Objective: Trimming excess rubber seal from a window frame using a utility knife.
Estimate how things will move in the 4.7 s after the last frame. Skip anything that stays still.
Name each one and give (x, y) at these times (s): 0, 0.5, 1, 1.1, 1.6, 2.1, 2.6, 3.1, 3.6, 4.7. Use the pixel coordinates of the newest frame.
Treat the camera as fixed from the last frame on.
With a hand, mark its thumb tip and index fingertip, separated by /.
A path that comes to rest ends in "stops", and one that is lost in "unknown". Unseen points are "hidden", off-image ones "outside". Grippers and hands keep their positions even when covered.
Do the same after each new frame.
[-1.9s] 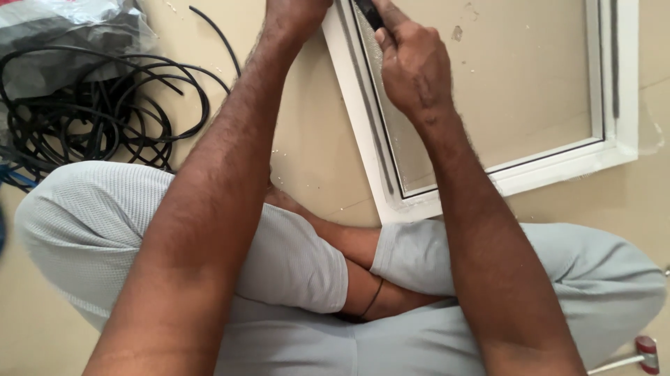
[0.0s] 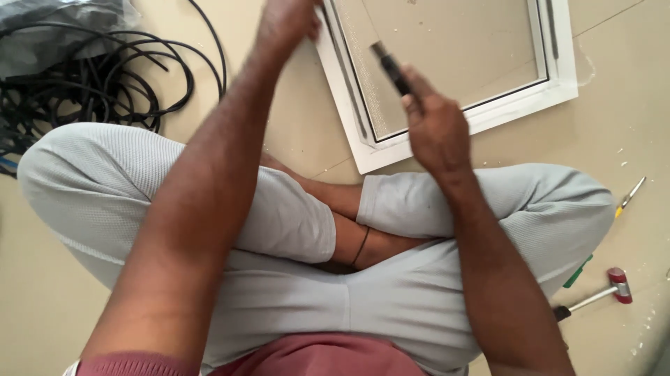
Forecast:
black and orange utility knife: (395, 73) (393, 74) (381, 62) (383, 64) (419, 107) (424, 106) (443, 99) (424, 119) (419, 96) (401, 110)
right hand: (402, 98)/(402, 66) (401, 91)/(401, 61) (395, 84)/(391, 51) (398, 91)/(392, 58) (425, 138)/(424, 106) (430, 121)/(431, 114) (450, 100)/(444, 136) (432, 120)/(421, 134) (431, 81)/(409, 91) (405, 123)/(407, 114)

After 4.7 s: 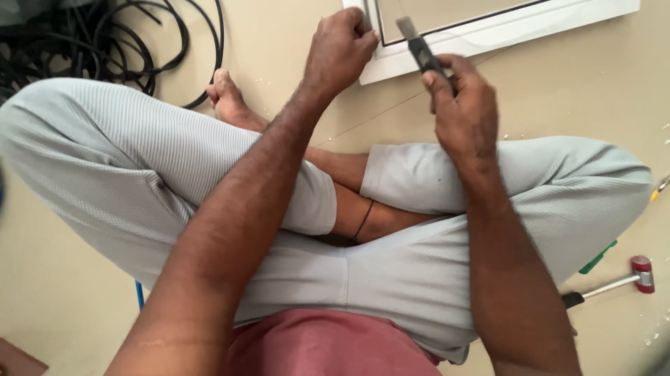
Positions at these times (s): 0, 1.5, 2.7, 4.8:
black and orange utility knife: (424, 59) (399, 45) (417, 71) (397, 64)
right hand: (427, 74)/(430, 63) (408, 67)/(407, 33) (423, 81)/(420, 63) (392, 96)/(411, 50)

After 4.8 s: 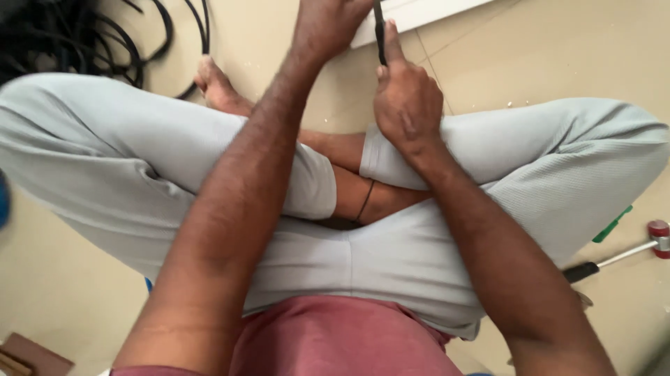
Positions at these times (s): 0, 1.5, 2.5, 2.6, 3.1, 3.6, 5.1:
black and orange utility knife: (380, 37) (470, 27) outside outside outside outside outside
white window frame with mesh: (424, 10) (424, 10) outside outside outside outside outside
right hand: (378, 72)/(393, 21) (462, 35)/(467, 9) outside outside outside outside outside

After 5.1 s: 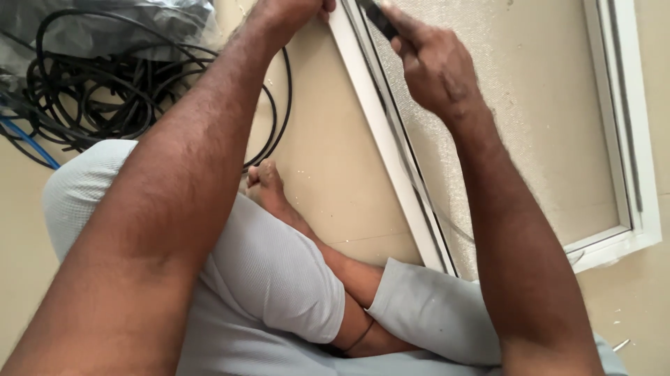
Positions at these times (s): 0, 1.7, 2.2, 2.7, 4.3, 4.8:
black and orange utility knife: (379, 21) (417, 146) (472, 127) (416, 212) (469, 181) (473, 83)
white window frame with mesh: (513, 115) (464, 105) (464, 105) (382, 102) (628, 194) (607, 174)
long translucent offcut strip: (419, 183) hidden hidden (625, 286) stops
right hand: (400, 36)/(389, 7) (435, 162)/(421, 132) (476, 153)/(470, 149) (424, 217)/(415, 210) (475, 189)/(458, 218) (476, 99)/(486, 72)

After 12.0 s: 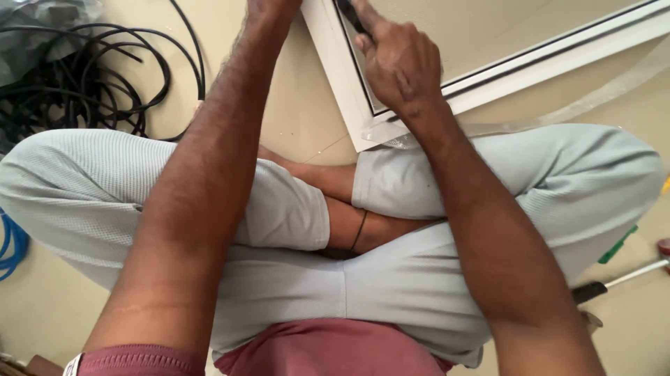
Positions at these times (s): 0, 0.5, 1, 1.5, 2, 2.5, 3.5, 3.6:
black and orange utility knife: (350, 15) (362, 43) (392, 33) (361, 38) (359, 41) (390, 76) (383, 62) (381, 64)
right hand: (360, 37)/outside (371, 65)/(372, 24) (392, 50)/(402, 9) (370, 61)/(372, 21) (369, 62)/(367, 26) (395, 110)/(401, 76) (390, 81)/(391, 46) (387, 80)/(386, 45)

